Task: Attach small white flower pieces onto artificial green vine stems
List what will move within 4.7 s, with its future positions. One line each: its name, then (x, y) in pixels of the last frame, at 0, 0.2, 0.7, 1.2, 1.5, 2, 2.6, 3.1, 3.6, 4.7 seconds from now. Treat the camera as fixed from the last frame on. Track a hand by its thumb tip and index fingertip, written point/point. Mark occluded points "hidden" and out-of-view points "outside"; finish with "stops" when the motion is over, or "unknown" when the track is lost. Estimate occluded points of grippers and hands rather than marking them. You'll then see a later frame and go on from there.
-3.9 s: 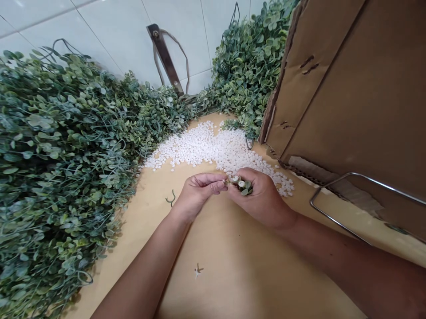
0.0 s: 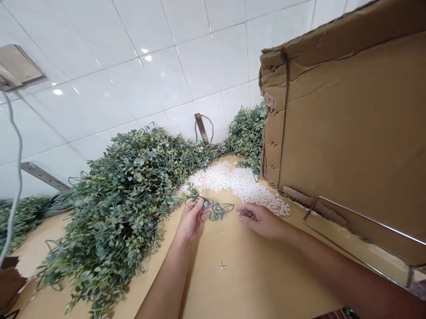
green artificial leafy sprig: (216, 211) (221, 237) (245, 288) (259, 246) (261, 250) (281, 249) (293, 247) (274, 256) (274, 264) (272, 266)
green artificial leafy sprig: (193, 194) (199, 204) (192, 217) (177, 227) (169, 232) stops
small white flower piece: hidden hidden hidden hidden hidden hidden (250, 203) (252, 234) (256, 243) (251, 241)
left hand: (208, 200)/(206, 200) (214, 218)/(212, 215) (198, 216)/(197, 219) (171, 227)/(182, 225) (222, 246)/(219, 240) (258, 210)/(262, 203) (248, 205)/(252, 206) (259, 237)/(253, 234) (258, 242)/(259, 238) (255, 241)/(253, 239)
right hand: (238, 219)/(235, 216) (222, 229)/(223, 227) (225, 250)/(227, 262) (268, 236)/(272, 245) (265, 241)/(270, 234) (282, 236)/(277, 237) (284, 230)/(282, 237) (265, 241)/(263, 246) (264, 249)/(264, 260) (260, 247)/(261, 261)

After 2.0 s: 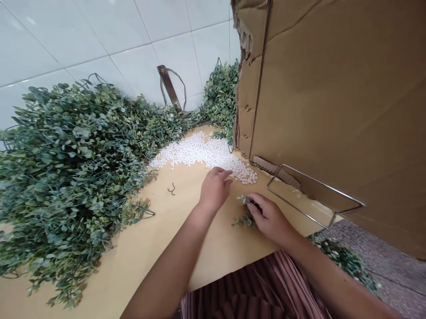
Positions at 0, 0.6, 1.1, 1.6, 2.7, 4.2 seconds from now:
green artificial leafy sprig: (245, 213) (254, 211) (237, 221) (236, 227) (233, 229) (234, 232)
small white flower piece: hidden (222, 175) (218, 204) (223, 211) (217, 211) hidden
left hand: (228, 180)/(233, 174) (219, 176)/(223, 178) (224, 206)/(220, 204) (224, 210)/(225, 207) (220, 211)/(220, 208) (230, 214)/(227, 212)
right hand: (247, 202)/(242, 204) (249, 197)/(247, 203) (230, 209)/(228, 213) (229, 216)/(228, 224) (225, 215)/(225, 226) (230, 217)/(232, 229)

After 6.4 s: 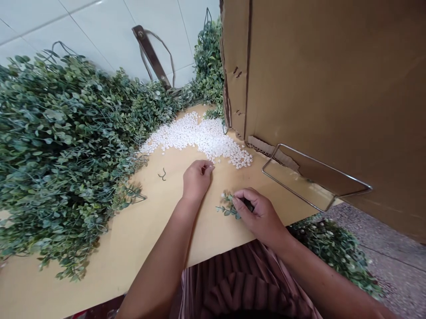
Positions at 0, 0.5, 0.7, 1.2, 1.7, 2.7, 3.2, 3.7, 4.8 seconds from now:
green artificial leafy sprig: (230, 205) (225, 214) stops
left hand: (211, 168)/(213, 166) (223, 203)/(227, 197) (224, 205)/(225, 200) (223, 207)/(219, 200) (224, 206)/(220, 200) (224, 206)/(221, 201) stops
right hand: (235, 199)/(232, 204) (227, 207)/(228, 216) stops

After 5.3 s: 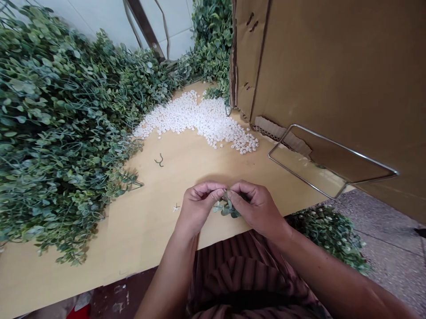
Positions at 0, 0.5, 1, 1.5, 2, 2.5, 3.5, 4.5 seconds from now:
green artificial leafy sprig: (227, 204) (227, 202) (228, 203) (229, 203) (234, 200) (238, 192) (245, 197) (245, 196)
left hand: (230, 191)/(225, 189) (232, 189)/(231, 190) (232, 188)/(226, 187) (234, 189)/(230, 187) (224, 194)/(226, 188) (226, 169)/(226, 167) (238, 186)/(233, 180) (233, 184)/(228, 181)
right hand: (229, 193)/(229, 203) (231, 189)/(231, 200) (230, 190)/(231, 201) (232, 189)/(231, 200) (235, 185)/(231, 186) (241, 191)/(240, 200) (241, 187)/(242, 200) (237, 189)/(237, 198)

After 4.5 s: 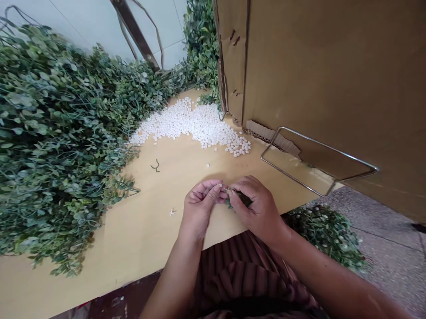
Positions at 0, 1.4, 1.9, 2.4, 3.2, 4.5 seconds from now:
green artificial leafy sprig: (121, 187) (121, 187) (121, 187) (136, 169) (237, 171) (235, 185)
left hand: (226, 186)/(222, 183) (234, 191)/(230, 188) (166, 182)/(167, 175) (136, 181)/(144, 179) (224, 194)/(237, 191) (223, 185)/(220, 178)

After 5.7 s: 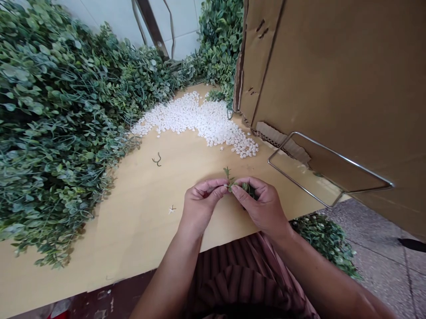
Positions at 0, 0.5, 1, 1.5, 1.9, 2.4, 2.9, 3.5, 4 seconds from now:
green artificial leafy sprig: (238, 185) (240, 186) (239, 185) (240, 186) (242, 185) (242, 186) (243, 185) (238, 191) (244, 194)
left hand: (231, 188)/(227, 182) (233, 188)/(228, 183) (233, 190)/(230, 184) (233, 190)/(233, 186) (237, 191)/(236, 189) (238, 190)/(232, 189) (231, 184)/(237, 177) (218, 184)/(219, 188) (225, 187)/(225, 192)
right hand: (232, 187)/(233, 191) (233, 187)/(234, 193) (233, 187)/(234, 193) (235, 190)/(234, 194) (236, 189)/(234, 193) (233, 188)/(234, 194) (237, 187)/(232, 182) (230, 200)/(235, 182) (235, 195)/(228, 186)

